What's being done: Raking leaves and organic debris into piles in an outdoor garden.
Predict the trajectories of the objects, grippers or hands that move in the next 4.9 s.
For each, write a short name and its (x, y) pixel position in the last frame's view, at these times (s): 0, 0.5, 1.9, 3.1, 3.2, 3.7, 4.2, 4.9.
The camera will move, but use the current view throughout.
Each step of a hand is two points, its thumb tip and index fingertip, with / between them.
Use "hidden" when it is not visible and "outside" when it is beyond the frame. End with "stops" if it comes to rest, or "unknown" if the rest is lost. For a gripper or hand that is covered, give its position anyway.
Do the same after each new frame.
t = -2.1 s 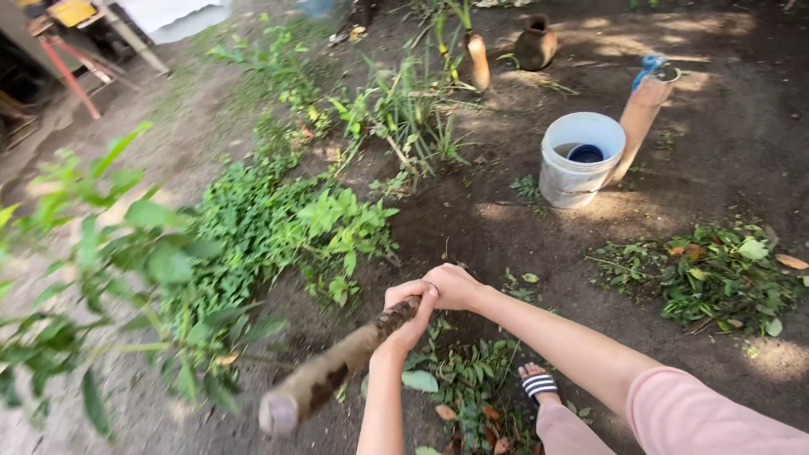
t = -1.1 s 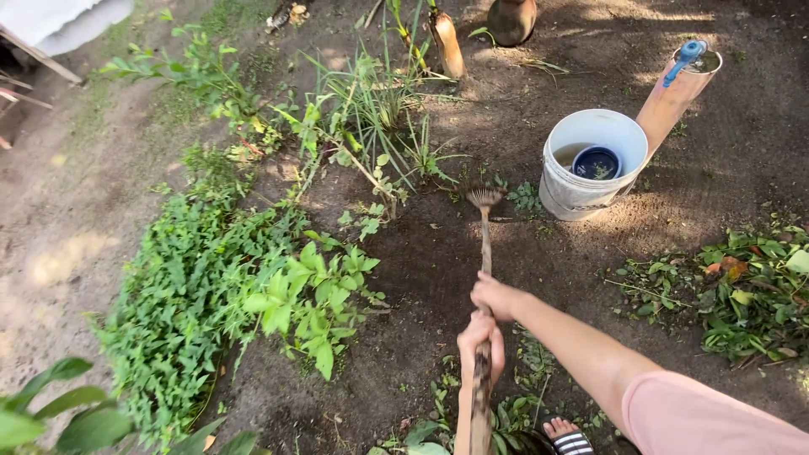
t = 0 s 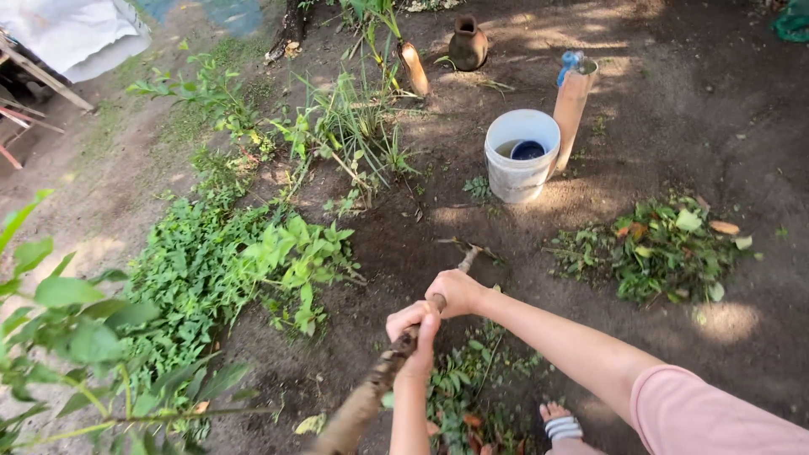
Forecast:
wooden-handled rake: (417, 326) (453, 265) (442, 313) (404, 379) (389, 411) (436, 394) (514, 298) (440, 405)
left hand: (435, 312)/(427, 329) (469, 241)/(462, 250) (464, 295)/(455, 307) (411, 375)/(411, 390) (390, 407)/(388, 428) (472, 388)/(453, 406) (539, 273)/(530, 282) (462, 398)/(452, 409)
right hand: (436, 313)/(439, 308) (448, 250)/(443, 246) (444, 294)/(441, 288) (420, 366)/(433, 363) (413, 393)/(426, 395) (465, 370)/(470, 362) (522, 284)/(521, 278) (462, 377)/(466, 372)

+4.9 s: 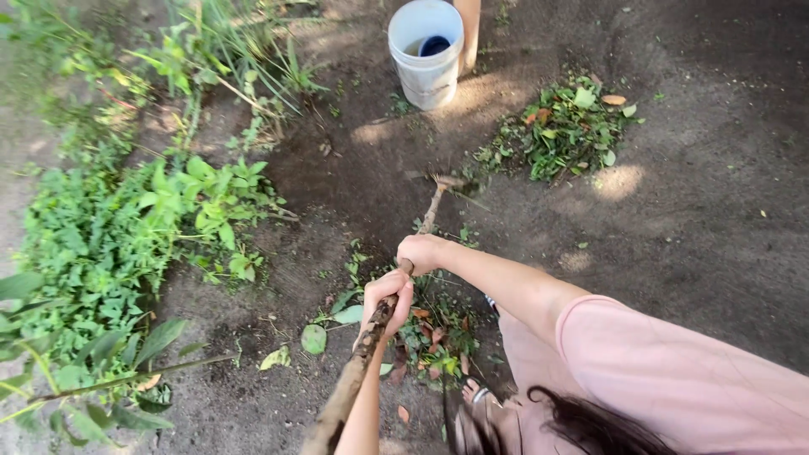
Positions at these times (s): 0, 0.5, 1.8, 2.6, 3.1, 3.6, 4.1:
wooden-handled rake: (392, 297) (459, 224) (551, 173) (519, 148) (641, 119) (546, 187) (479, 192)
large pile of green leaves: (562, 130) (562, 130) (604, 110) (614, 159) (628, 124) (614, 146) (596, 187)
left hand: (408, 279)/(400, 291) (494, 213)/(473, 222) (559, 173)/(548, 184) (560, 119)/(546, 143) (686, 98)/(678, 107) (572, 171)/(565, 183) (531, 165)/(509, 181)
right hand: (410, 272)/(412, 267) (466, 210)/(472, 201) (538, 193)/(544, 188) (545, 151)/(549, 152) (659, 113)/(653, 97) (547, 191)/(557, 190) (508, 188)/(517, 189)

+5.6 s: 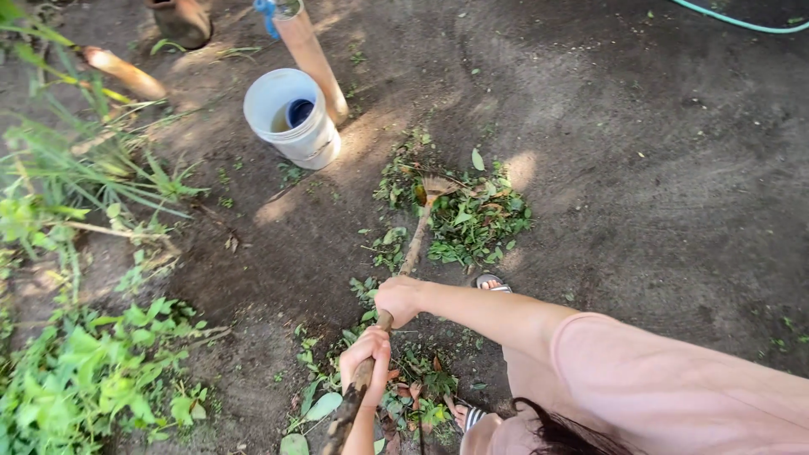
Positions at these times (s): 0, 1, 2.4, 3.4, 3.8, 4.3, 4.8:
wooden-handled rake: (386, 318) (404, 192) (390, 238) outside (429, 271) (439, 293) outside
large pile of green leaves: (468, 215) (468, 212) (468, 212) (476, 256) (473, 232) (467, 222) (476, 313)
left hand: (383, 340)/(374, 358) (405, 175)/(409, 185) (388, 221)/(393, 235) outside (458, 240)/(449, 252) (456, 269)/(450, 281) outside
right hand: (392, 326)/(397, 318) (409, 199)/(414, 194) (391, 223)/(397, 219) (376, 405)/(382, 401) (436, 238)/(439, 232) (454, 275)/(456, 266) outside

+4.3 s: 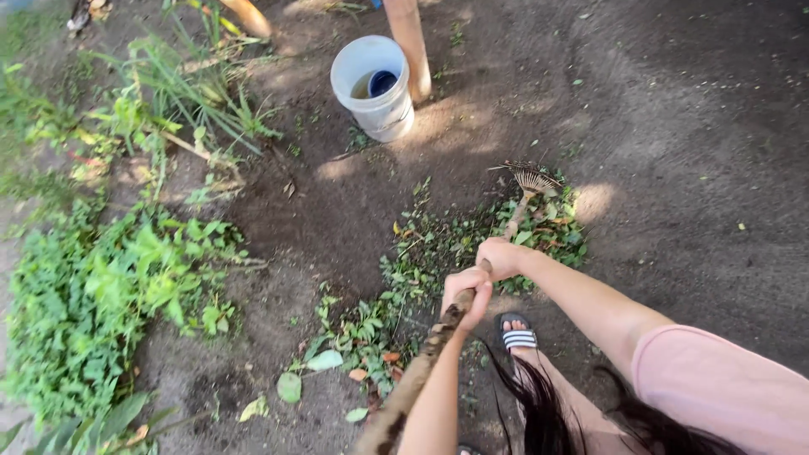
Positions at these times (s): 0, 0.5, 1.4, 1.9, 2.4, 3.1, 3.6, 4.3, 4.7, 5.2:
wooden-handled rake: (465, 298) outside (562, 306) (437, 411) outside (383, 280) (399, 403) outside (359, 448) (418, 414)
large pile of green leaves: (518, 234) (496, 329) (518, 289) (493, 337) outside (440, 271) (455, 326) outside (411, 416) (447, 362)
small pile of green and brown leaves: (373, 335) (373, 335) (373, 335) (373, 335) (373, 335) (373, 335) (373, 335) outside outside outside
left hand: (489, 283)/(479, 293) outside (596, 296)/(592, 305) (454, 426)/(448, 440) outside (382, 264)/(381, 273) (395, 426)/(393, 434) outside (358, 445)/outside (425, 410)/(421, 427)
right hand: (486, 283)/(492, 276) (388, 454)/(402, 448) (567, 284)/(570, 274) (454, 391)/(465, 388) (359, 438)/(368, 437) (396, 257)/(394, 249) (412, 379)/(415, 369) outside (375, 397)/(374, 387) (436, 376)/(440, 376)

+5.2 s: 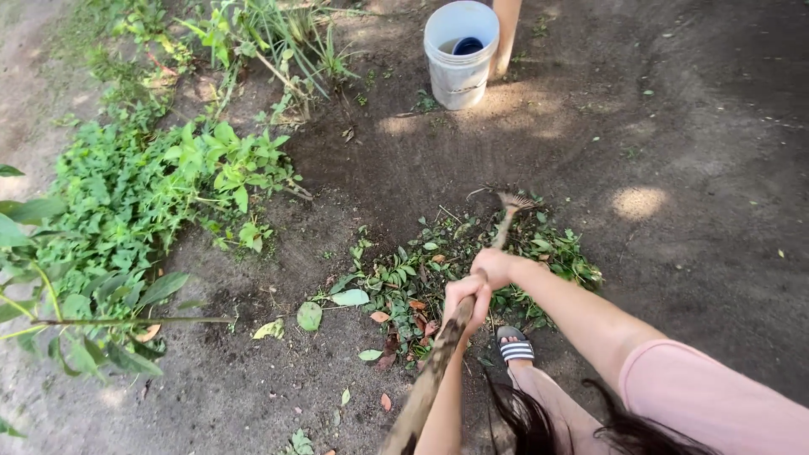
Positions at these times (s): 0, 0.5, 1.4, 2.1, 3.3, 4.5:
wooden-handled rake: (465, 303) (374, 429) (485, 257) (409, 342) (482, 281) (253, 419)
large pile of green leaves: (506, 259) (481, 353) (522, 269) (469, 287) (479, 291) (365, 441)
small pile of green and brown leaves: (411, 293) (388, 395) (419, 308) (419, 308) hidden hidden
left hand: (485, 286)/(479, 299) (385, 442)/(379, 454) (545, 257)/(518, 262) (418, 358)/(405, 362) (506, 276)/(496, 286) (227, 453)/outside
right hand: (480, 285)/(482, 287) (402, 395)/(410, 389) (521, 253)/(530, 249) (418, 337)/(430, 337) (497, 272)/(502, 267) (308, 388)/(318, 393)

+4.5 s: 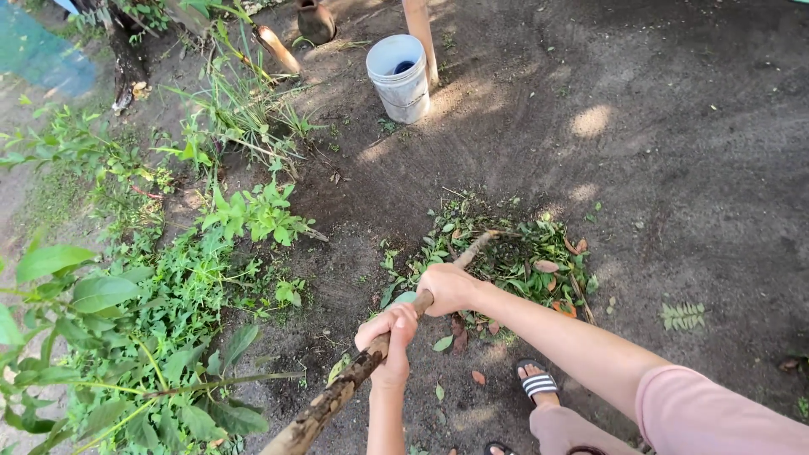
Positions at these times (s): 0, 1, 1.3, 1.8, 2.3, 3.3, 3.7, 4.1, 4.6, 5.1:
wooden-handled rake: (402, 322) (449, 306) (430, 380) (392, 408) (486, 285) (410, 431) (593, 355) (629, 357) (556, 289) (603, 304)
large pile of green leaves: (506, 265) (502, 243) (510, 274) (513, 291) (491, 254) (502, 334) (528, 288) (528, 288) (583, 308) (578, 276)
short brown stick: (582, 298) (582, 298) (582, 298) (582, 298) (585, 323) (598, 413) (732, 340) (807, 327) stops
left hand: (407, 315)/(401, 338) (454, 293)/(455, 308) (437, 379)/(434, 398) (414, 424)/(403, 442) (513, 265)/(503, 273) outside (672, 373)/(646, 372) (683, 355)/(668, 365) (624, 299)/(594, 309) (646, 296)/(634, 302)
right hand: (427, 306)/(438, 306) (453, 305)/(460, 299) (437, 368)/(444, 360) (431, 370)/(440, 371) (508, 276)/(510, 265) (444, 427)/(460, 424) (613, 343)/(620, 333) (648, 350)/(653, 353) (581, 289)/(591, 296) (603, 289)/(604, 281)

